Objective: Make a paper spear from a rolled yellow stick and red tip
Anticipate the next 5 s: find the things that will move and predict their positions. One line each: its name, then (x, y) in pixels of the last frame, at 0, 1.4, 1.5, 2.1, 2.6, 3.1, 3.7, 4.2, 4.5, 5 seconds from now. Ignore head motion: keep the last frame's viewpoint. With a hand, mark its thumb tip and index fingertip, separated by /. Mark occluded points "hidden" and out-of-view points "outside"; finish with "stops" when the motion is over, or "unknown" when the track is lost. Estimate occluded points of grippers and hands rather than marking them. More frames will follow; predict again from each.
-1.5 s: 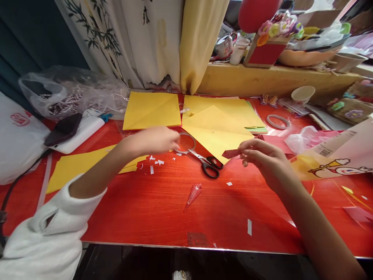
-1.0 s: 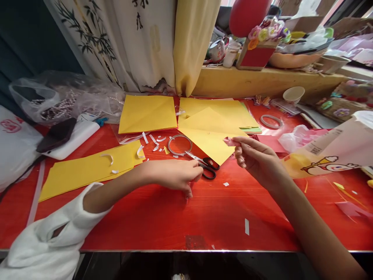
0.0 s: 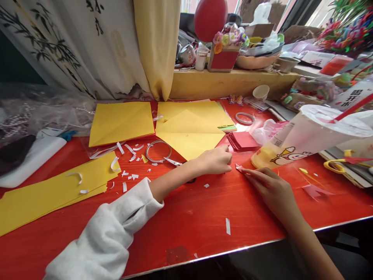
red paper cone: hidden hidden hidden hidden (241, 147) (243, 162) (242, 170) (230, 161) (232, 167) (231, 166)
left hand: (229, 167)/(229, 166) (237, 165)/(230, 165) (237, 164)/(229, 166) (208, 137)/(210, 141) (238, 142)/(243, 148) (242, 156)/(242, 156) (246, 161)/(237, 167) (230, 152)/(227, 158) (233, 157)/(231, 159) (230, 157)/(231, 161)
right hand: (249, 177)/(243, 169) (254, 177)/(253, 174) (255, 176)/(252, 174) (256, 176)/(254, 173) (256, 173)/(249, 162) (246, 172)/(242, 160) (243, 178)/(243, 168) (239, 184)/(249, 164) (242, 183)/(238, 173) (240, 183)/(235, 173)

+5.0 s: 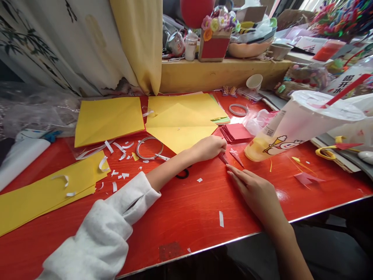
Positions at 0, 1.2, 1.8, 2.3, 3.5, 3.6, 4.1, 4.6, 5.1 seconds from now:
red paper cone: (224, 159) (232, 163) (235, 162) (235, 165) (221, 140) (220, 145) (225, 154) (222, 158) (225, 158)
red paper cone: (237, 157) (237, 157) (237, 157) (239, 163) (224, 154) (228, 150) (231, 151) stops
left hand: (223, 149)/(224, 154) (228, 155)/(226, 158) (229, 155)/(229, 157) (229, 155)/(226, 158) (214, 140)/(223, 143) (209, 142)/(222, 147) (219, 149)/(223, 154) (220, 149)/(226, 155) (222, 148)/(223, 155)
right hand: (233, 175)/(228, 165) (237, 172)/(237, 165) (236, 170)/(239, 168) (236, 170)/(240, 165) (230, 155)/(228, 153) (232, 152)/(230, 150) (236, 155)/(232, 152) (237, 155)/(236, 155) (238, 155)/(234, 150)

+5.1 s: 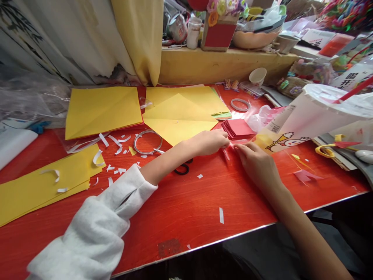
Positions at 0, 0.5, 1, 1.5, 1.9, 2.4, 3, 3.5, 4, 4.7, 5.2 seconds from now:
creased yellow paper square: (181, 118) (181, 118) (181, 118) (181, 118) (181, 118) (188, 102) (210, 52) (146, 148) (142, 149) (147, 145) (141, 147)
left hand: (223, 144)/(223, 150) (219, 142)/(219, 149) (223, 140)/(221, 145) (223, 137)/(218, 140) (219, 134)/(216, 137) unknown
right hand: (239, 151)/(235, 146) (237, 151)/(235, 148) (238, 151)/(237, 151) (238, 151)/(237, 149) (242, 149)/(241, 148) (267, 164)/(259, 157) (248, 176)/(256, 167) (158, 184)/(152, 182) (162, 150)/(158, 144) (173, 109)/(175, 110) (210, 109)/(211, 110)

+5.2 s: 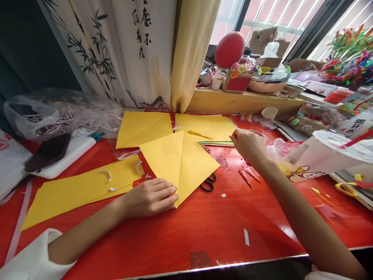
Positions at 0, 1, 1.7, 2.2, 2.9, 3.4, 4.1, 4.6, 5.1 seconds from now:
creased yellow paper square: (180, 162) (189, 157) (191, 156) stops
left hand: (171, 205)/(177, 198) (179, 192)/(184, 189) (176, 183)/(180, 180) (174, 188)/(179, 184) (175, 191)/(180, 187) (176, 191)/(181, 184) (175, 190)/(179, 187) (175, 189)/(178, 185) (176, 191)/(177, 189)
right hand: (233, 137)/(234, 137) (190, 185)/(189, 191) (186, 176)/(179, 183) (186, 179)/(177, 186) (187, 183)/(179, 191) stops

